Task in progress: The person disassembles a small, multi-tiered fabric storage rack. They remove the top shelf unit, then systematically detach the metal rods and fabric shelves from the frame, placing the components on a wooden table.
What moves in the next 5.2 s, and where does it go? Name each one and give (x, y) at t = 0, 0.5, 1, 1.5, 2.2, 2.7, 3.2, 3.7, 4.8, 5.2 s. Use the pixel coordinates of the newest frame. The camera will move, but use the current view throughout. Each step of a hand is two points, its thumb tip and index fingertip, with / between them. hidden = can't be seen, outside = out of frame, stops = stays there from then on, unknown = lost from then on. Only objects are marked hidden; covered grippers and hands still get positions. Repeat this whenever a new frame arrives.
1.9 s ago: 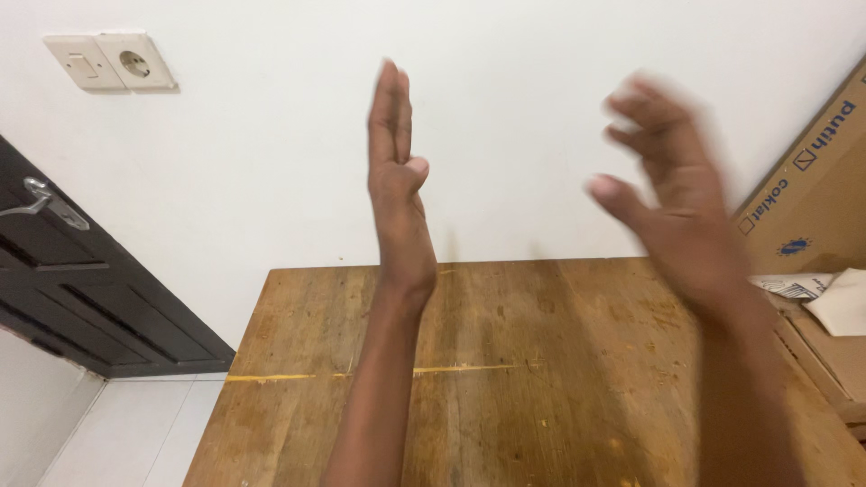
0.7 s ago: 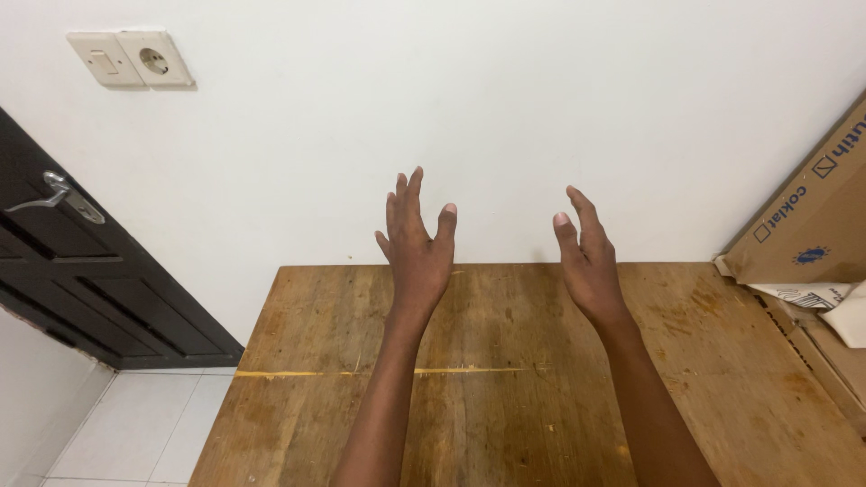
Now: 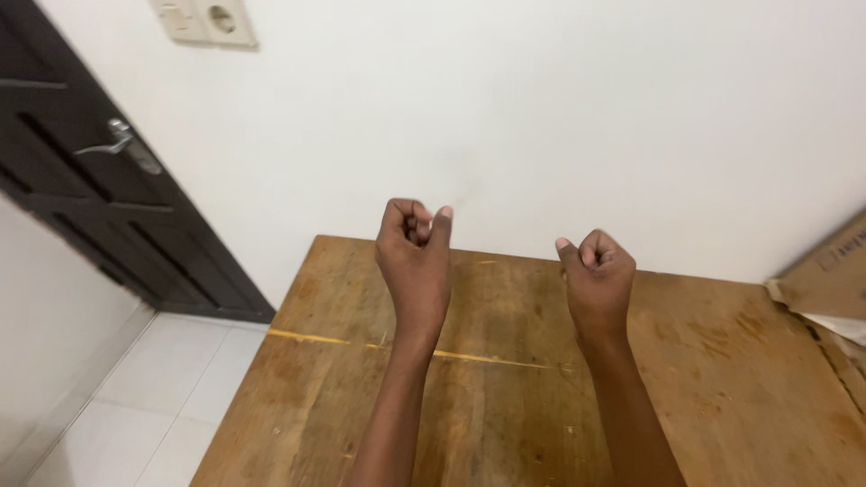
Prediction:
left hand: (441, 212)/(432, 224) (87, 359)/(78, 345) outside unknown
right hand: (561, 237)/(588, 258) (282, 288)/(297, 270) outside outside outside outside outside outside outside outside

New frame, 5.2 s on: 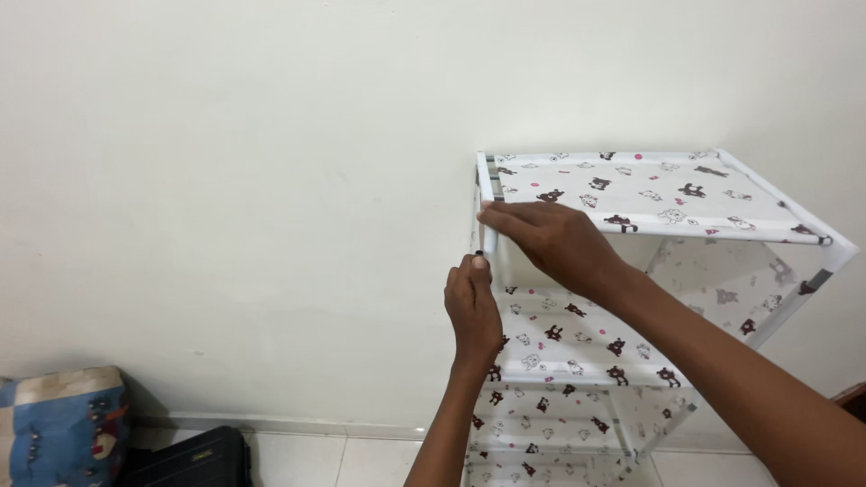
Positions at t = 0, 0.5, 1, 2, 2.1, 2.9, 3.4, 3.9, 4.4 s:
bear-print fabric shelf panel: (647, 195) (688, 190) (632, 204) (622, 200) (626, 201) (626, 203) (628, 201) (636, 195) (626, 208)
white plastic side bar: (486, 196) (520, 188) (524, 202) (533, 200) (540, 201) (541, 205) (557, 200) (582, 199) (544, 204)
left hand: (472, 255)/(486, 280) (629, 224)/(624, 211) outside (784, 266)/(802, 271) (801, 264)/(818, 271) (795, 300)/(794, 278) (805, 294)/(814, 248) (834, 190)/(809, 197) (752, 175)/(745, 164)
right hand: (507, 226)/(483, 209) (706, 253)/(720, 244) (804, 301)/(809, 291) (790, 297)/(781, 298) (791, 297)/(783, 299) (801, 297)/(781, 291) (790, 293)/(775, 303) (851, 281)/(813, 261) (820, 216)/(804, 213)

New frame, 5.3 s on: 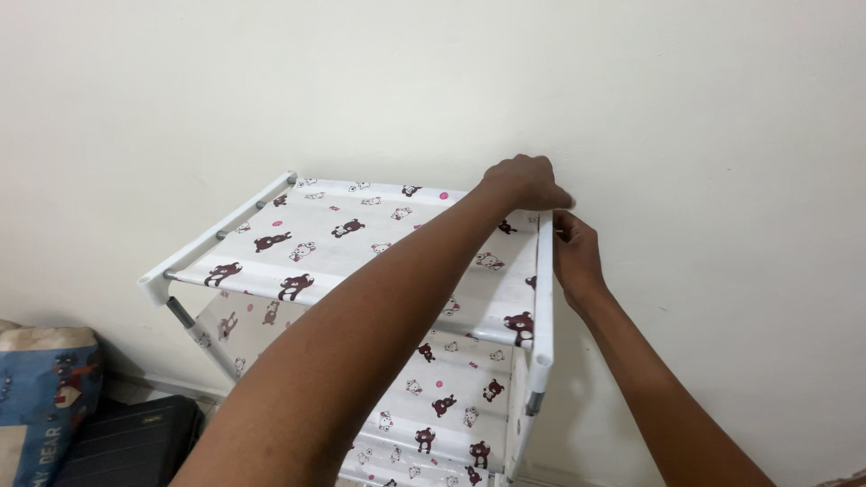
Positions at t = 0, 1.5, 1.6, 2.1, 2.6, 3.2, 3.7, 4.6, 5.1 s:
bear-print fabric shelf panel: (386, 250) (398, 279) (398, 279) (398, 279) (398, 248) (388, 253) (403, 243) (342, 240) (295, 215)
white plastic side bar: (219, 229) (213, 240) (213, 240) (213, 240) (222, 243) (233, 239) (247, 240) (169, 210) (91, 175)
left hand: (565, 209)/(543, 193) (405, 145)/(401, 154) (359, 143)/(355, 163) (254, 161)/(268, 189) (304, 195)/(315, 196) (293, 191)/(302, 189) (296, 188)/(305, 190) (221, 187)/(256, 173) (168, 164)/(208, 154)
right hand: (541, 227)/(535, 219) (524, 166)/(516, 164) (466, 181)/(468, 177) (358, 173)/(377, 167) (260, 174)/(299, 194) (277, 172)/(303, 188) (292, 173)/(309, 182) (272, 123)/(297, 146) unknown

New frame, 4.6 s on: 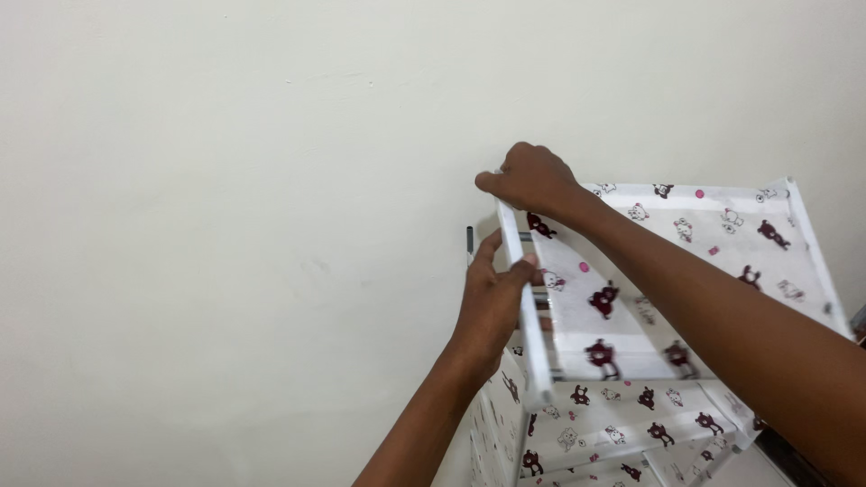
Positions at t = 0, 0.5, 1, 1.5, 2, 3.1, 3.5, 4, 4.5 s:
bear-print fabric shelf panel: (670, 281) (625, 268) (808, 381) outside hidden hidden hidden hidden hidden
white plastic side bar: (524, 298) (457, 278) (696, 325) outside outside hidden hidden hidden hidden
left hand: (528, 259)/(513, 237) (448, 248)/(448, 227) (690, 329)/(670, 301) outside outside unknown

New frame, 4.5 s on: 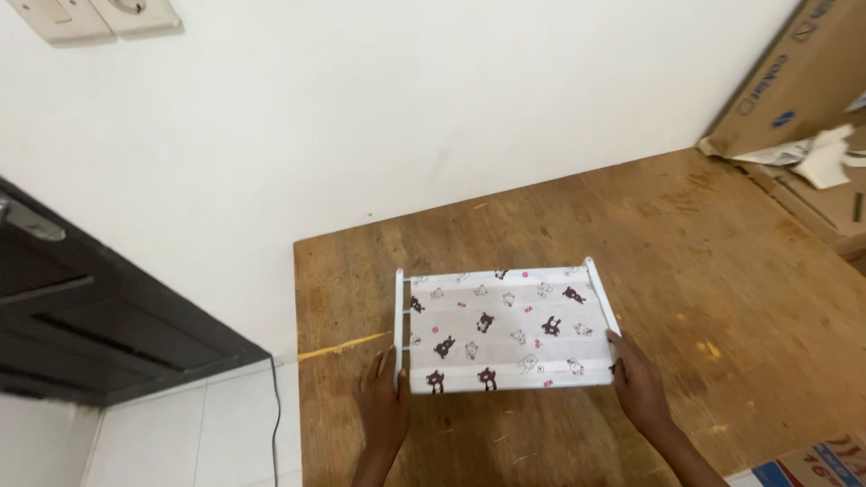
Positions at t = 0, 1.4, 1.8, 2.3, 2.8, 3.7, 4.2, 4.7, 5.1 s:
bear-print fabric shelf panel: (505, 330) (567, 291) (561, 293) (561, 298) (564, 302) (563, 308) (561, 305) (569, 309) (566, 314)
white plastic side bar: (399, 327) (479, 308) (469, 314) (467, 317) (469, 320) (461, 329) (463, 332) (473, 339) (468, 342)
left hand: (402, 373)/(391, 349) (497, 347)/(487, 333) (511, 348)/(499, 352) (504, 345)/(496, 348) (502, 342)/(496, 347) (476, 337)/(478, 358) (473, 347)/(473, 347) (471, 335)/(483, 350) (480, 346)/(482, 351)
right hand: (619, 360)/(611, 329) (513, 363)/(498, 340) (505, 362)/(489, 337) (501, 359)/(489, 339) (501, 361)/(487, 341) (499, 360)/(485, 342) (503, 366)/(487, 336) (489, 344)/(480, 336) (491, 348)/(483, 340)

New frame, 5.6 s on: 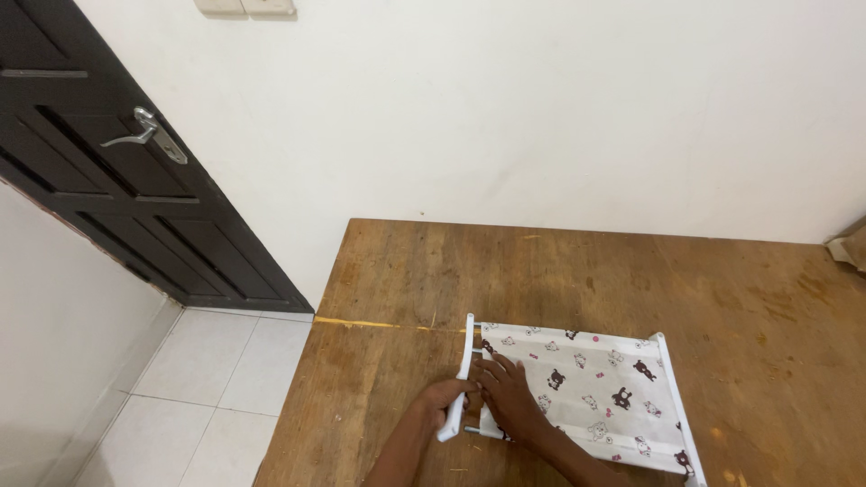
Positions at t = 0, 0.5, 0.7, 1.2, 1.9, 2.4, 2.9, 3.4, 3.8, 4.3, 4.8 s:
bear-print fabric shelf panel: (578, 391) (578, 400) (585, 402) (590, 399) (588, 398) (589, 398) (591, 413) (597, 418) (591, 423) (594, 418) (579, 417)
white plastic side bar: (463, 375) (468, 383) (473, 387) (478, 393) (472, 387) (471, 392) (475, 410) (480, 408) (466, 407) (465, 390) (439, 414)
left hand: (480, 386)/(477, 390) (468, 371)/(475, 377) (466, 357)/(481, 370) (487, 362)/(492, 361) (494, 359)/(493, 358) (475, 355)/(478, 354) (476, 358)/(489, 363) (499, 339)/(495, 331) (502, 332)/(481, 337) (443, 315)/(442, 309) (480, 325)/(499, 332)
right hand: (486, 392)/(477, 374) (490, 383)/(489, 362) (494, 369)/(489, 353) (492, 369)/(490, 361) (495, 362)/(492, 344) (489, 371)/(491, 359) (496, 362)/(491, 350) (500, 345)/(496, 337) (504, 340)/(503, 335) (497, 358)/(487, 332) (482, 362)/(472, 324)

